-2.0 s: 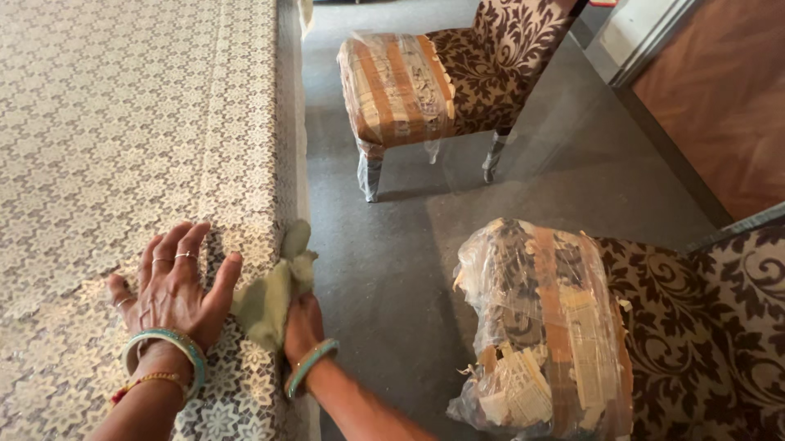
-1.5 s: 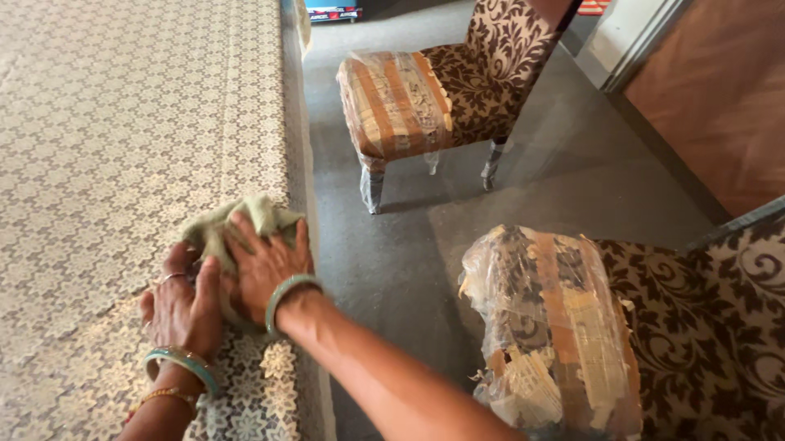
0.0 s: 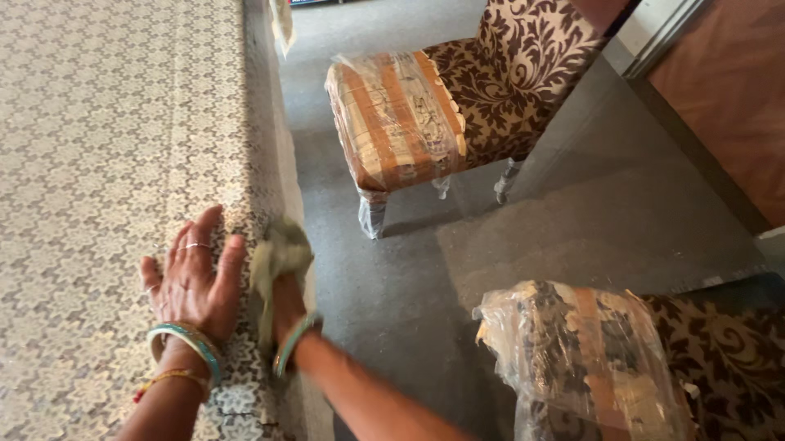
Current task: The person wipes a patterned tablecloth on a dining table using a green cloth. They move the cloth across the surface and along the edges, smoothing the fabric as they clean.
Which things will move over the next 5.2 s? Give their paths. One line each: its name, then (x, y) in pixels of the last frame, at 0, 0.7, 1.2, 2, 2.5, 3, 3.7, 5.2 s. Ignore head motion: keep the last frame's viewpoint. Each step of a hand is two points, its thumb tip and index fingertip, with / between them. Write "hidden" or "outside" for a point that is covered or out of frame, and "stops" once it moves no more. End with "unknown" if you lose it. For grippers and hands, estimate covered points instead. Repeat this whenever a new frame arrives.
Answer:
green cleaning cloth: (280, 269) (221, 220) (181, 389) outside outside outside outside outside
left hand: (239, 242)/(213, 210) (207, 257)/(122, 220) (40, 359)/(18, 331) outside outside outside outside outside
right hand: (249, 234)/(253, 241) (200, 286)/(199, 250) outside/(179, 412) outside outside outside outside outside

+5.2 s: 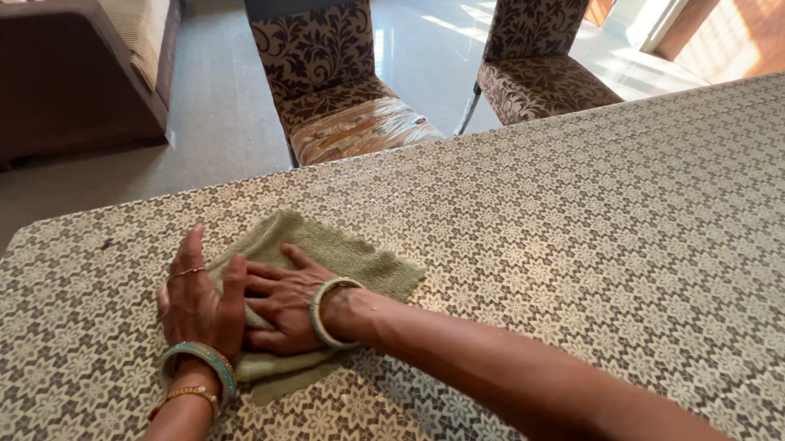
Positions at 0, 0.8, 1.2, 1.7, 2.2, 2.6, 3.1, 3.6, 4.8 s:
green cleaning cloth: (300, 294) (297, 231) (402, 218) (442, 261) (442, 350) (454, 436) (417, 315) (421, 337) outside
left hand: (240, 258)/(200, 228) (264, 220)/(215, 214) (359, 234)/(311, 204) (368, 277)/(327, 238) (356, 323)/(326, 281) (363, 345)/(354, 292) (397, 370)/(355, 302) (369, 333)/(333, 273) outside/(461, 418)
right hand: (245, 338)/(227, 296) (234, 242)/(244, 199) (361, 196)/(383, 163) (412, 247)/(432, 212) (401, 392)/(399, 325) outside/(394, 419) (365, 308)/(373, 251) (371, 372)/(367, 307) outside

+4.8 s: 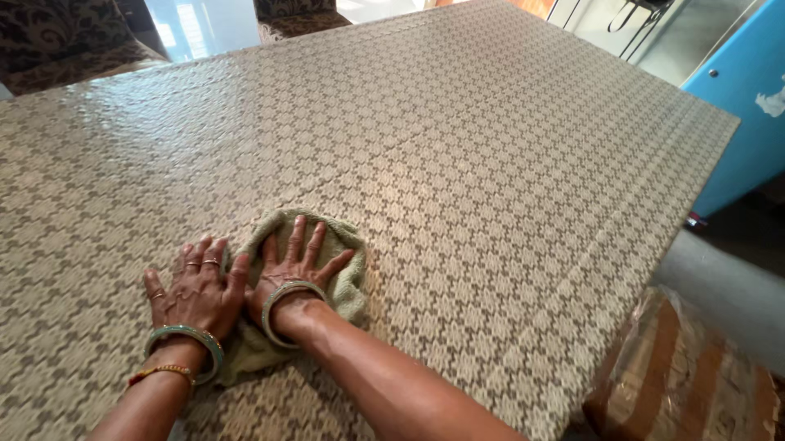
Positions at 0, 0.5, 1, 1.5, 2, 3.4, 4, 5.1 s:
green cleaning cloth: (298, 284) (281, 232) (263, 189) (289, 208) (276, 179) (204, 121) (284, 104) (290, 64)
left hand: (243, 262)/(218, 239) (228, 183)/(200, 178) (228, 202)/(194, 187) (237, 196)/(199, 183) (211, 170)/(181, 163) (190, 137)/(157, 123) (281, 118)/(259, 104) (238, 85)/(243, 85)
right hand: (242, 273)/(273, 229) (232, 214)/(248, 177) (220, 163)/(220, 138) (258, 229)/(243, 206) (242, 162)/(236, 141) (164, 109)/(159, 94) (279, 85)/(276, 74) (324, 44)/(330, 63)

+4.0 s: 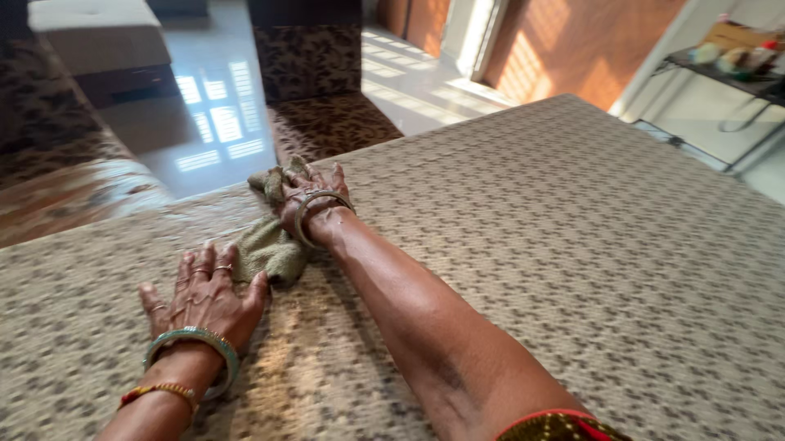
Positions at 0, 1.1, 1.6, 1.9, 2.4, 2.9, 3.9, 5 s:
green cleaning cloth: (277, 233) (292, 176) (279, 270) (297, 272) (284, 289) outside outside outside
left hand: (260, 277)/(228, 242) (192, 212)/(206, 207) (277, 263)/(265, 233) (288, 284)/(274, 230) (271, 308)/(215, 263) outside outside outside
right hand: (270, 207)/(273, 180) (355, 149)/(363, 176) (287, 232)/(283, 211) (288, 223)/(312, 190) (238, 258)/(243, 214) outside outside outside

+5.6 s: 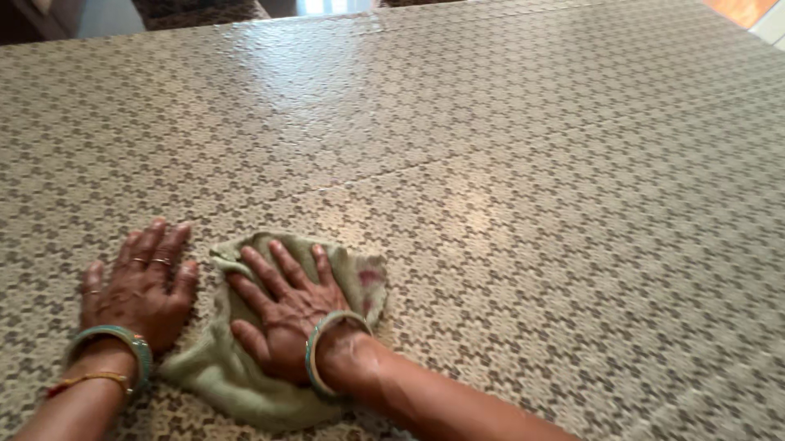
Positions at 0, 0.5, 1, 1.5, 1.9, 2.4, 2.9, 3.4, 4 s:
green cleaning cloth: (282, 331) (372, 321) (387, 257) (362, 305) (418, 276) (406, 372) (480, 319) (414, 408) (527, 395)
left hand: (191, 267)/(179, 226) (265, 265)/(255, 227) (324, 259)/(301, 209) (324, 246)/(289, 202) (324, 260)/(300, 199) (317, 250)/(299, 205) (303, 236)/(296, 215) (307, 320)/(291, 271) (296, 378)/(270, 322)
right hand: (239, 326)/(235, 267) (371, 278)/(391, 229) (361, 198)/(375, 159) (308, 299)/(308, 243) (408, 229)/(423, 186) (395, 348)/(414, 286) (507, 265)/(547, 229) (366, 419)/(362, 339) (545, 367)/(554, 304)

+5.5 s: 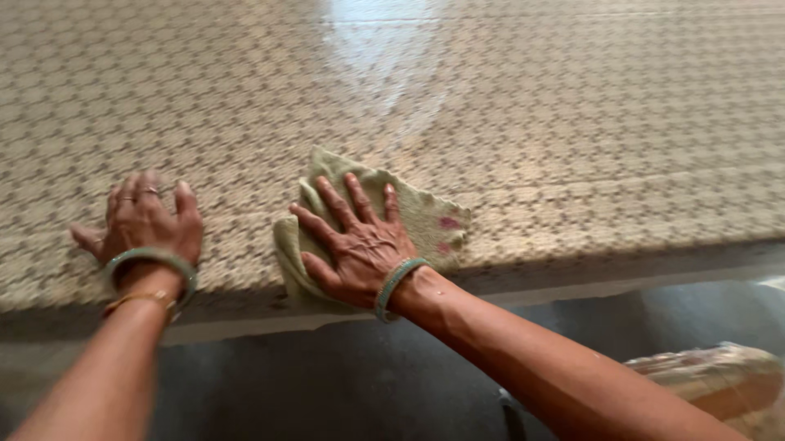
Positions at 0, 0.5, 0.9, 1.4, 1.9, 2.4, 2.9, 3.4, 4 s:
green cleaning cloth: (365, 233) (299, 232) (307, 263) (229, 284) (237, 284) (103, 321) (210, 289) (89, 291) (232, 284)
left hand: (179, 186)/(145, 173) (181, 169)/(178, 175) (228, 249)/(212, 226) (132, 297)/(106, 302) (170, 289)/(187, 271) (54, 334)/(74, 331) (181, 285)/(181, 286) (68, 311)/(80, 311) (184, 266)/(214, 279)
right hand: (304, 256)/(296, 204) (232, 279)/(212, 219) (264, 274)/(244, 218) (190, 243)/(183, 242) (158, 264)/(138, 235) (159, 261)/(128, 240) (144, 244)/(119, 223) (195, 262)/(160, 235) (322, 233)/(298, 207)

